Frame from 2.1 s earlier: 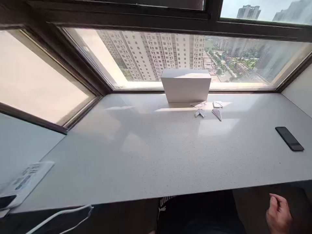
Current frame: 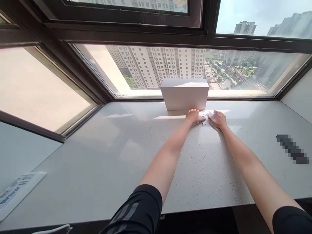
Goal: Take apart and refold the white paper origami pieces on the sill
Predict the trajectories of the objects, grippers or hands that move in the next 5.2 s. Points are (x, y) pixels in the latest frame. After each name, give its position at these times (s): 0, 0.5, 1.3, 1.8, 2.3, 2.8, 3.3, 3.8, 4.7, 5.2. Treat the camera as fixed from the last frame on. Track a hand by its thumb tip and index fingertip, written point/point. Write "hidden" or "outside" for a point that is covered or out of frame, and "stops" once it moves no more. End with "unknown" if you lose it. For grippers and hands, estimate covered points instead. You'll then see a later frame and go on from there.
pile of white origami pieces: (207, 118) (204, 124) (193, 130) (198, 135) (191, 136) (191, 135) (192, 135) (193, 138) (194, 136) (198, 136)
left hand: (205, 120)/(199, 114) (201, 125)/(199, 120) (186, 128)/(182, 128) (197, 146)/(196, 132) unknown
right hand: (209, 117)/(213, 111) (205, 123)/(209, 114) (197, 124)/(202, 115) (206, 125)/(202, 115) (193, 132)/(195, 124) (193, 141)/(192, 130) (198, 129)/(196, 119) (192, 138)/(196, 119) (202, 124)/(197, 119) (204, 126)/(206, 123)

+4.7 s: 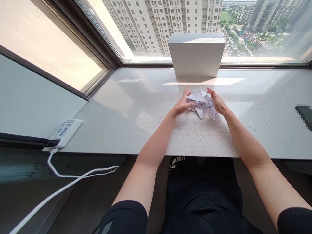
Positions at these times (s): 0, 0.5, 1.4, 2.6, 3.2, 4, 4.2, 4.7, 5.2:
pile of white origami pieces: (201, 103) (205, 106) (197, 97) (207, 107) (206, 108) (202, 107) (190, 102) (156, 97) (144, 97)
right hand: (210, 89)/(205, 87) (212, 96)/(215, 94) (201, 103)/(201, 98) (209, 94)/(206, 90) (206, 97)/(202, 95) (207, 95)/(202, 93) (210, 93)/(205, 91) (208, 94)/(205, 93) (209, 94)/(206, 95)

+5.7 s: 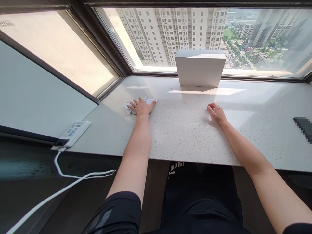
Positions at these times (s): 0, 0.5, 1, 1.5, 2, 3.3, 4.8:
pile of white origami pieces: (140, 105) (140, 105) (144, 105) (144, 105) (145, 106) (205, 123) (207, 128)
left hand: (155, 101)/(139, 97) (150, 105)/(144, 101) (142, 102)/(141, 97) (140, 99)/(140, 94) (141, 100)/(129, 100) (203, 113)/(202, 112) (206, 117)/(204, 118)
right hand: (206, 106)/(207, 108) (208, 106)/(207, 107) (207, 107)/(207, 108) (207, 108)/(207, 108) (207, 108)/(207, 108) (208, 114)/(210, 116) (205, 116)/(208, 117)

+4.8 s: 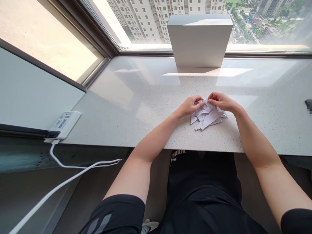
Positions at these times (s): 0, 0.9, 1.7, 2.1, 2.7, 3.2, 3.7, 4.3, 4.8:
small folded white paper piece: (205, 103) (200, 94) (197, 92) (196, 91) (204, 98) (203, 97) (196, 91) (195, 92) (192, 89)
left hand: (207, 103)/(204, 105) (202, 94)/(198, 96) (197, 90)/(195, 93) (196, 89)/(195, 92) (203, 93)/(202, 99) (204, 95)/(203, 98) (195, 88)/(196, 91) (196, 90)/(194, 92) (192, 87)/(191, 89)
right hand: (206, 102)/(209, 103) (205, 94)/(205, 90) (209, 106)/(205, 100) (205, 108)/(207, 107) (204, 94)/(205, 93) (202, 95)/(206, 92) (204, 107)/(201, 106) (209, 106)/(207, 107) (188, 114)/(188, 111)

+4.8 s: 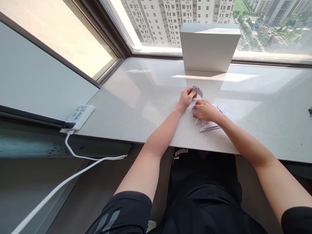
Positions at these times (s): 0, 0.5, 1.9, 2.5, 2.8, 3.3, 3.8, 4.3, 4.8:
small folded white paper piece: (198, 91) (202, 93) (206, 95) stops
left hand: (198, 90)/(197, 91) (203, 93)/(201, 95) (205, 94)/(207, 95) (208, 96)/(208, 97) (208, 96)/(209, 95) (205, 93)/(207, 97) stops
right hand: (193, 115)/(193, 112) (201, 109)/(201, 106) (207, 92)/(211, 91) (206, 93)/(210, 92) stops

